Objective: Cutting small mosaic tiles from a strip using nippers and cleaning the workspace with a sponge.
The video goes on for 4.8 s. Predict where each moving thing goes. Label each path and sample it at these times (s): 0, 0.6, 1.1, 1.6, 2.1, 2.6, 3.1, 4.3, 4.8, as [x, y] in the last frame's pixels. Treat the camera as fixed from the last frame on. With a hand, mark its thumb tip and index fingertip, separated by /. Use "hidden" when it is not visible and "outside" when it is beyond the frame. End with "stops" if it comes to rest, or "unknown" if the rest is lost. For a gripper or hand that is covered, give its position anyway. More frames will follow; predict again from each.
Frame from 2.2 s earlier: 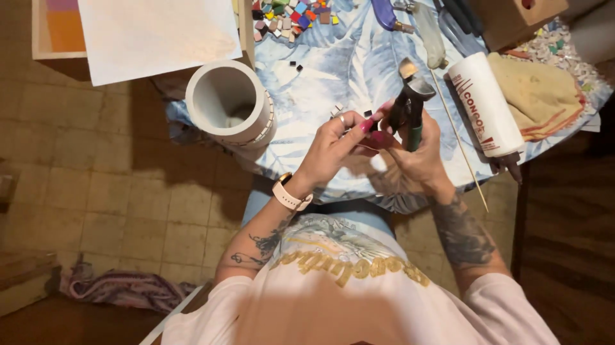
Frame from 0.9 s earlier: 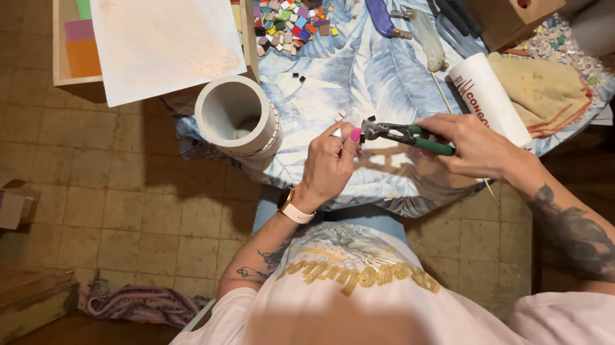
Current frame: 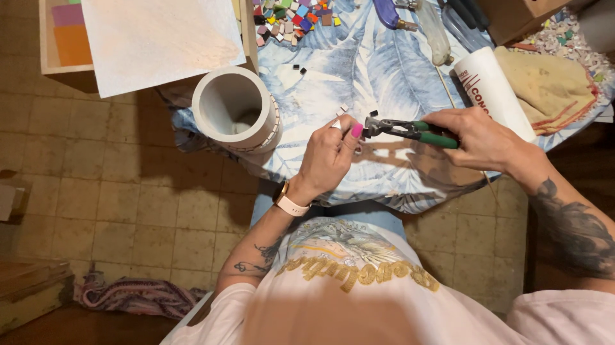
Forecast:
green-handled tile nippers: [407, 130] [403, 132] [403, 131] [400, 130] [401, 133] [399, 135] [401, 136] [401, 137] [413, 116]
left hand: [357, 128]/[351, 143] [354, 128]/[350, 144] [354, 125]/[348, 148] [352, 123]/[342, 144] [354, 124]/[348, 141] [352, 125]/[342, 143] [353, 127]/[342, 154] [352, 128]/[348, 148] [357, 130]/[365, 144]
right hand: [441, 143]/[419, 125] [429, 144]/[413, 127] [439, 142]/[415, 131] [432, 142]/[417, 133] [429, 148]/[410, 125] [423, 146]/[406, 128] [425, 148]/[409, 136] [429, 148]/[410, 140] [367, 148]/[388, 124]

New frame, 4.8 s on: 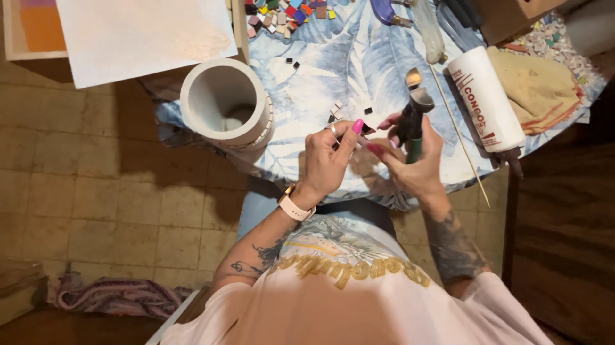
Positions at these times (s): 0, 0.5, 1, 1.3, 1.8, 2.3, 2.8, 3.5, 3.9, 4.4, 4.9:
green-handled tile nippers: [414, 113] [394, 119] [403, 113] [394, 133] [390, 133] [388, 134] [388, 134] [388, 134] [388, 135] [424, 125] [444, 121]
small black mosaic tile: [366, 129] [369, 133] [355, 132] [351, 125] [351, 125] hidden hidden hidden hidden hidden hidden
left hand: [357, 126]/[366, 141] [360, 134]/[368, 142] [348, 127]/[351, 144] [343, 118]/[333, 149] [345, 118]/[337, 148] [346, 119]/[345, 135] [344, 118]/[344, 136] [340, 123]/[342, 142] [342, 118]/[346, 133] [339, 127]/[337, 144] [349, 137]/[339, 136]
right hand: [366, 145]/[389, 121] [367, 135]/[379, 118] [401, 136]/[402, 116] [412, 151]/[401, 129] [411, 150]/[396, 127] [414, 153]/[393, 130] [413, 152]/[393, 132] [412, 155]/[393, 138] [412, 154]/[393, 131] [406, 151]/[413, 128] [419, 141]/[426, 122]

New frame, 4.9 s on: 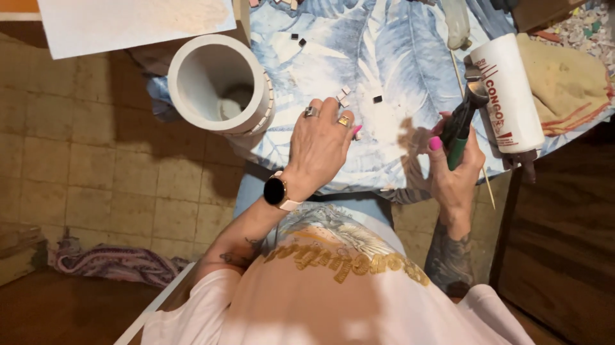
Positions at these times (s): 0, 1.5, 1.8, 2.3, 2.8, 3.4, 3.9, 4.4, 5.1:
green-handled tile nippers: [463, 117] [459, 115] [474, 115] [369, 191] [314, 216] [316, 192] [310, 187] stops
small black mosaic tile: [378, 99] [378, 99] [378, 99] [378, 99] [378, 99] [392, 71] [358, 81] [330, 90] [319, 91]
bunch of small black and white tile pieces: [343, 97] [343, 97] [343, 97] [343, 97] [343, 97] [343, 97] [343, 97] [325, 98] [325, 103]
left hand: [355, 128]/[345, 125] [394, 145]/[382, 141] [412, 135]/[412, 128] [424, 218]/[420, 137] [338, 225]/[363, 210] [328, 204]/[353, 191] [324, 204]/[352, 189] stops
right hand: [432, 138]/[443, 116] [426, 136]/[441, 114] [441, 135]/[448, 120] [354, 180]/[377, 154] [404, 104]/[401, 89] [396, 77]/[399, 64] [356, 95]/[350, 84] [333, 102]/[331, 82] [348, 141]/[340, 118]

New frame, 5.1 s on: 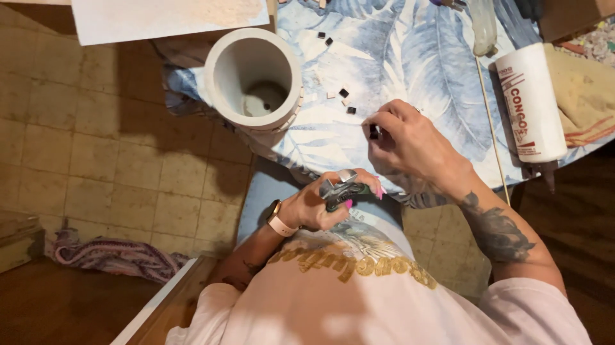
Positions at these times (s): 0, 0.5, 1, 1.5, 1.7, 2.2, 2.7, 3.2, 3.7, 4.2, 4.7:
green-handled tile nippers: [344, 192] [342, 193] [341, 193] [344, 191] [358, 185] [453, 118] [450, 110] stops
left hand: [349, 207]/[380, 192] [345, 208]/[377, 192] [355, 205]/[381, 193] [364, 207]/[386, 196] [399, 205]/[405, 187] [388, 161]/[380, 136] [376, 179]/[370, 161] [356, 171]/[352, 169] [355, 151]/[352, 153] [359, 151]/[355, 155] [356, 158]/[351, 160]
right hand: [373, 146]/[368, 123] [353, 113]/[347, 94] [381, 185]/[377, 140] [425, 138]/[449, 106] [377, 258]/[395, 160] [425, 170]/[489, 139] [416, 156]/[478, 126] [336, 96]/[333, 94] [347, 93]/[370, 78] [353, 94]/[391, 67] [340, 105]/[353, 81]

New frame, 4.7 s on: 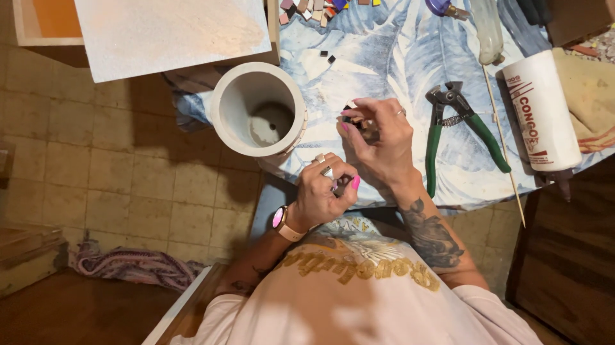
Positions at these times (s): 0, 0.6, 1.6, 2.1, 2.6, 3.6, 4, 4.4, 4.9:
bunch of small black and white tile pieces: [348, 120] [348, 124] [343, 133] [357, 136] [333, 181] [336, 181] [341, 176] [352, 166] [342, 170]
left hand: [360, 178]/[354, 179] [352, 187]/[348, 190] [351, 176]/[352, 171] [340, 163]/[347, 139] [311, 160]/[339, 159] [320, 163]/[347, 155] [324, 159]/[350, 150] [330, 144]/[361, 137] [323, 150]/[350, 143]
right hand: [342, 124]/[354, 101] [336, 137]/[350, 92] [343, 133]/[340, 129] [365, 138]/[366, 134] [356, 145]/[346, 113] [367, 149]/[364, 138] [375, 144]/[371, 133] [374, 149]/[371, 128] [381, 142]/[379, 132]

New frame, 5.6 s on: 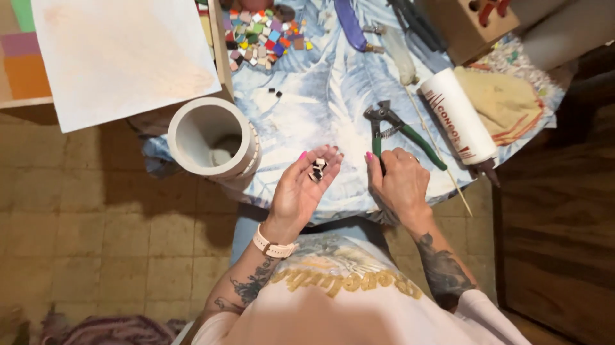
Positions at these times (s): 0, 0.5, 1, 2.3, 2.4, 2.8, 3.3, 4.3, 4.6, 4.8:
green-handled tile nippers: [390, 130] [375, 64] [368, 7] [357, 20] stops
white glue bottle: [458, 119] [458, 119] [458, 119] outside outside outside outside outside outside hidden
wooden skewer: [438, 150] [438, 150] [438, 150] [438, 150] [438, 150] [438, 150] [461, 120] [396, 14] [396, 14] hidden
yellow cloth with orange trim: [500, 103] [500, 103] [500, 103] [500, 103] [500, 103] [500, 103] [500, 103] [491, 91] [501, 82] [506, 91]
bunch of small black and white tile pieces: [317, 170] [316, 167] [324, 170] [333, 170] [333, 169] [337, 175] [338, 177] [323, 168] [330, 179] [314, 185]
left hand: [303, 153]/[327, 148] [304, 152]/[324, 147] [319, 156]/[333, 150] [329, 155]/[345, 153] [329, 156]/[344, 151] [329, 164]/[347, 156] [330, 165]/[348, 158] [314, 157]/[331, 151] [318, 167]/[336, 163] [301, 177]/[320, 170]
right hand: [369, 156]/[386, 170] [352, 97]/[371, 112] [342, 31]/[358, 35] outside outside [458, 146]/[473, 142] [480, 162]/[485, 165] [472, 107]/[488, 85] [502, 97]/[508, 88] [521, 119]/[501, 102]

